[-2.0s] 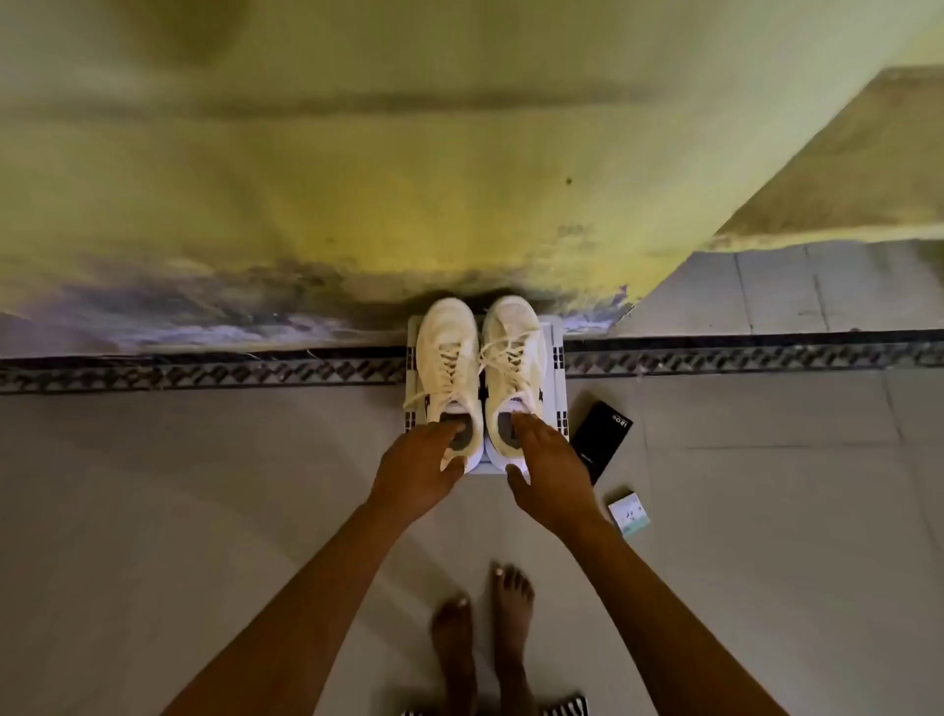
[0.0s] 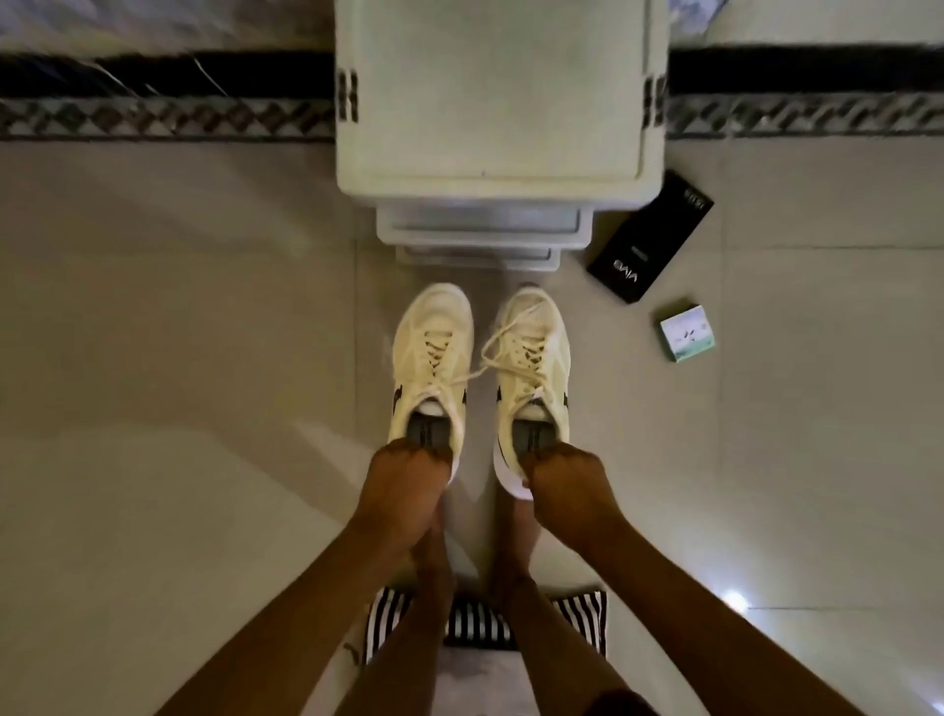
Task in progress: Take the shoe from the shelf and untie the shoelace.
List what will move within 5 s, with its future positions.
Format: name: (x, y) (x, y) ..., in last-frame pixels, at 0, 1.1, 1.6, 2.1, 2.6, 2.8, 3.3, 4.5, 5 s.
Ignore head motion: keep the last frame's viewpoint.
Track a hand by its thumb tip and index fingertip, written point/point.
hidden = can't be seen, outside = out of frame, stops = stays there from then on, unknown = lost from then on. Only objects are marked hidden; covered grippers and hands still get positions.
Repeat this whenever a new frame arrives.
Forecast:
white sneaker: (431, 381) (438, 415) (437, 427) (436, 394) stops
white sneaker: (533, 387) (508, 412) (508, 420) (506, 399) stops
left hand: (410, 521)/(422, 491) (436, 468)/(446, 431) (428, 461)/(437, 426) (431, 447)/(448, 420) (427, 396)/(427, 379) (432, 391)/(429, 388) (371, 359)/(338, 333) (432, 404)/(432, 389) (436, 386)/(435, 380)
right hand: (539, 528)/(537, 502) (516, 474)/(506, 439) (527, 471)/(518, 434) (495, 462)/(498, 441) (442, 398)/(446, 368) (440, 389)/(446, 376) (468, 377)/(476, 337) (446, 402)/(452, 359) (450, 397)/(457, 358)

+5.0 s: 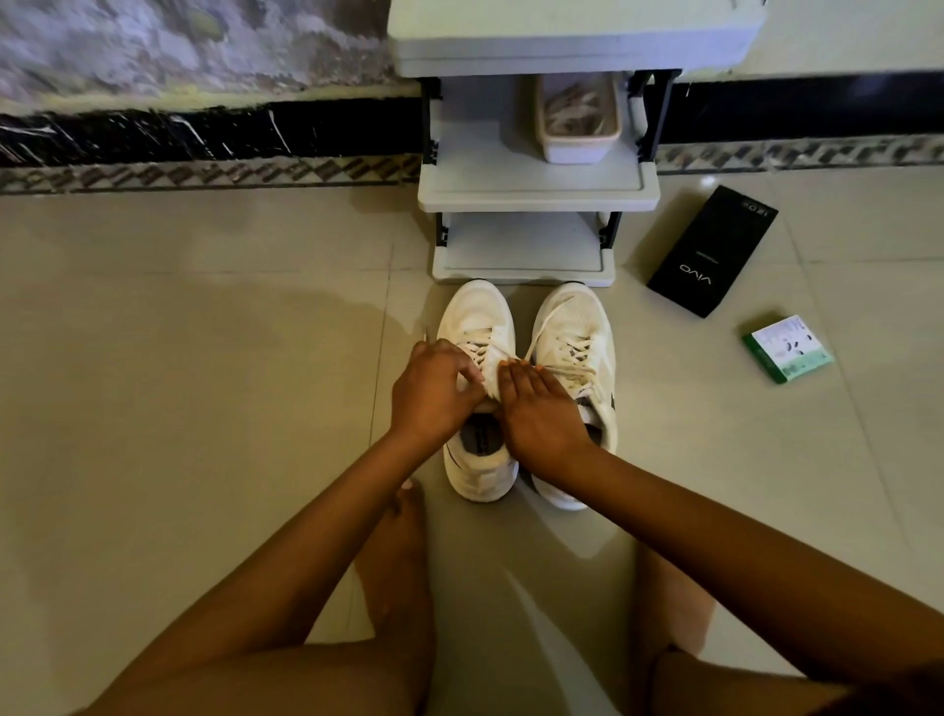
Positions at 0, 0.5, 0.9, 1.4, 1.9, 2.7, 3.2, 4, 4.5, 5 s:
white shoelace: (478, 354) (478, 357) (475, 364) (477, 364) (480, 366) (484, 374) (492, 379) (498, 382) stops
left hand: (478, 377)/(476, 373) (474, 387)/(474, 385) (460, 421)/(464, 410) (463, 424)/(477, 404) (468, 416)/(480, 393) (472, 405)/(486, 382) (475, 411)/(484, 382) (471, 402)/(479, 385) (470, 402)/(483, 382) (471, 402)/(472, 383)

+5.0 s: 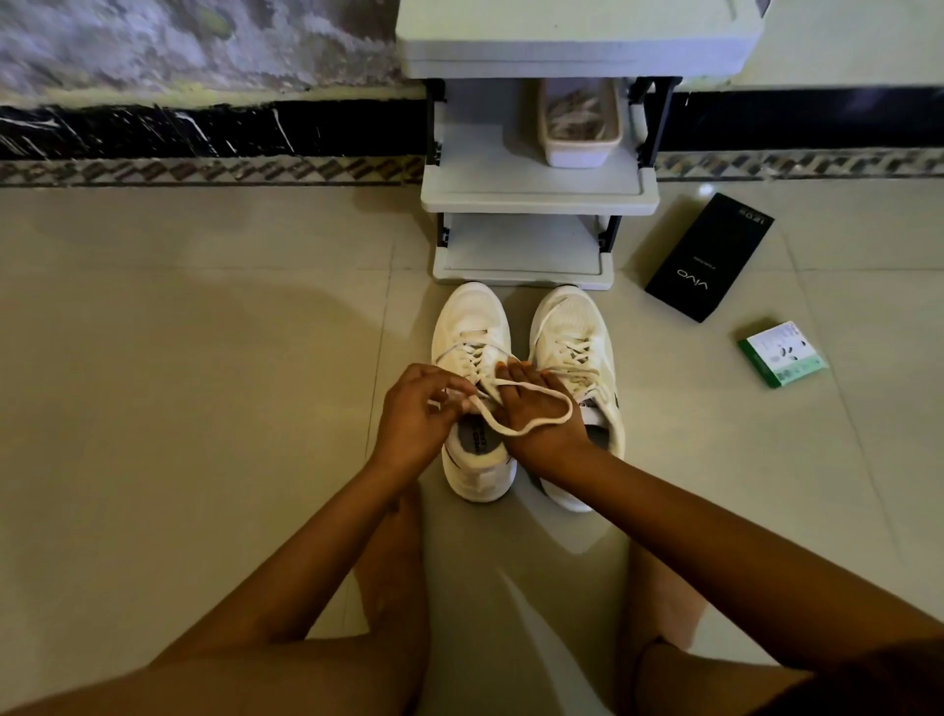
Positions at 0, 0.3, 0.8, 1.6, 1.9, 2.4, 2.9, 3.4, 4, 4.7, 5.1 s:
white shoelace: (499, 384) (495, 384) (495, 384) (470, 359) (471, 363) (472, 366) (464, 355) (466, 357) stops
left hand: (470, 400)/(472, 381) (463, 406)/(452, 384) (481, 416)/(488, 393) (450, 355)/(430, 318) (433, 380)/(442, 365) (456, 385)/(461, 349) (470, 421)/(468, 371) (474, 415)/(469, 364) (477, 411)/(470, 360) (478, 415)/(467, 372) (476, 413)/(472, 371)
right hand: (483, 404)/(499, 355) (479, 406)/(499, 356) (480, 408)/(498, 353) (483, 392)/(501, 362) (496, 341)/(495, 352) (489, 377)/(478, 341) (477, 418)/(476, 384) (483, 419)/(489, 400) (484, 426)/(494, 412) (499, 428)/(501, 413) (463, 385)/(462, 375)

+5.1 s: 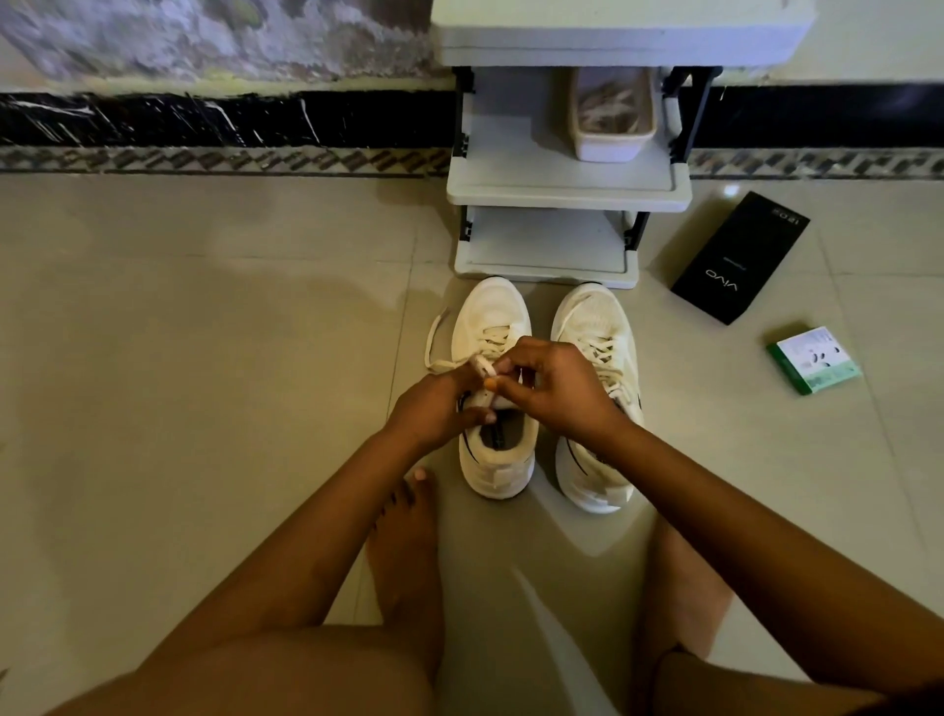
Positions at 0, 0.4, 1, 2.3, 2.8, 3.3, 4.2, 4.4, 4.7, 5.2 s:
white shoelace: (485, 359) (479, 362) (474, 370) (484, 363) (491, 350) (492, 361) (500, 348) (500, 348) (500, 351) (509, 362)
left hand: (495, 410)/(492, 367) (493, 408)/(483, 376) (498, 412)/(492, 369) (497, 409)/(489, 370) (496, 397)/(486, 371) (479, 394)/(478, 384) (502, 369)/(496, 363) (509, 377)/(510, 374) (497, 396)/(490, 384) (501, 381)/(512, 363)
right hand: (484, 380)/(484, 370) (489, 391)/(490, 382) (526, 424)/(522, 403) (482, 379)/(479, 382) (501, 400)/(486, 348) (505, 394)/(516, 344) (518, 439)/(528, 389) (518, 439)/(529, 390) (507, 393)/(519, 344) (507, 393)/(521, 347)

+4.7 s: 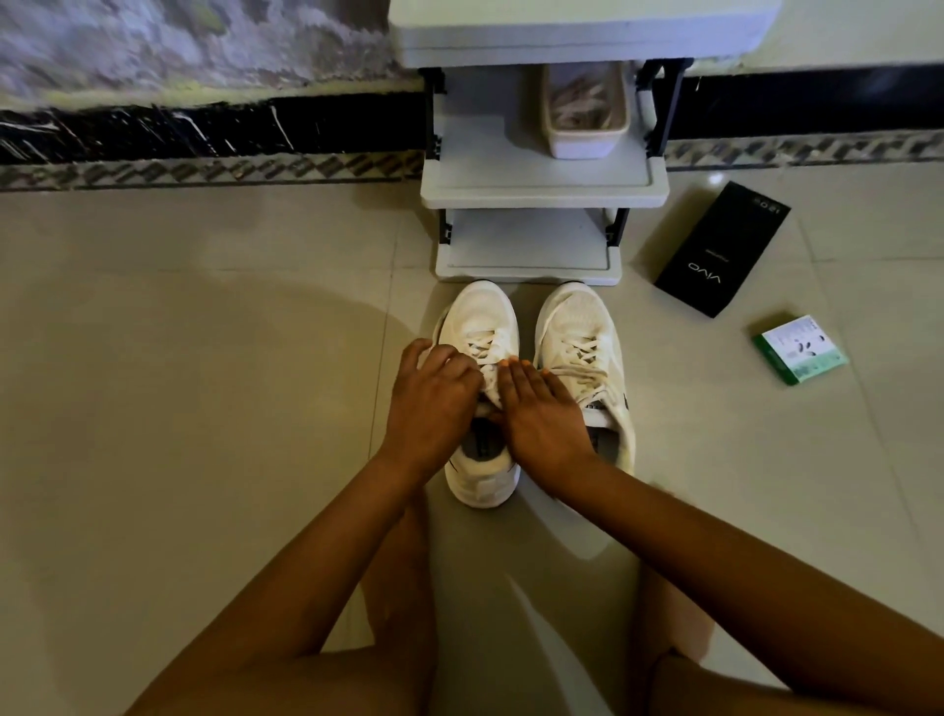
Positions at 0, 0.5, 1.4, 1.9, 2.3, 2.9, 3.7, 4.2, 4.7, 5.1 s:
white shoelace: (482, 356) (491, 367) (488, 362) (496, 370) (499, 373) stops
left hand: (481, 402)/(474, 390) (484, 388)/(495, 368) (477, 371)/(483, 367) (495, 378)/(502, 370) (477, 383)/(479, 371) (482, 394)/(491, 381) (488, 383)/(507, 373) (482, 384)/(488, 375) (483, 386)/(487, 376) (483, 385)/(493, 366)
right hand: (491, 399)/(502, 348) (491, 399)/(504, 351) (494, 400)/(502, 354) (495, 406)/(499, 357) (493, 418)/(498, 379) (502, 428)/(508, 387) (498, 406)/(507, 360) (499, 414)/(511, 388) (493, 407)/(506, 391) (496, 406)/(507, 381)

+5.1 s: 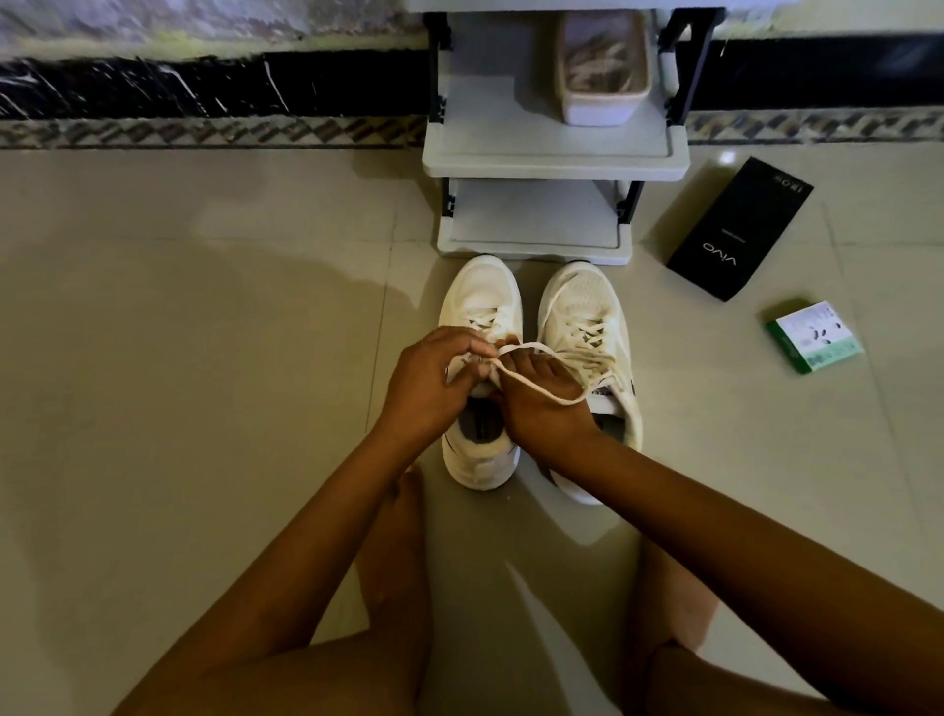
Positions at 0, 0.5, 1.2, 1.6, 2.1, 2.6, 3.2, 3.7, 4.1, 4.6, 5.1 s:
white shoelace: (507, 356) (506, 358) (499, 319) (487, 334) (490, 319) (471, 341) (476, 330) (474, 345) (477, 340) (473, 341) (471, 349)
left hand: (485, 366)/(496, 346) (474, 374)/(469, 349) (477, 271)/(474, 236) (484, 391)/(478, 341) (478, 391)/(469, 351) (482, 389)/(470, 369) (488, 386)/(472, 358) (489, 389)/(474, 355) (488, 388)/(470, 366) stops
right hand: (498, 388)/(509, 362) (493, 380)/(511, 362) (500, 413)/(514, 370) (492, 367)/(508, 328) (489, 381)/(489, 344) (475, 390)/(486, 366) (493, 415)/(500, 380) (489, 388)/(485, 353) (465, 377)/(456, 369) (460, 360)/(462, 360) (500, 418)/(502, 388)

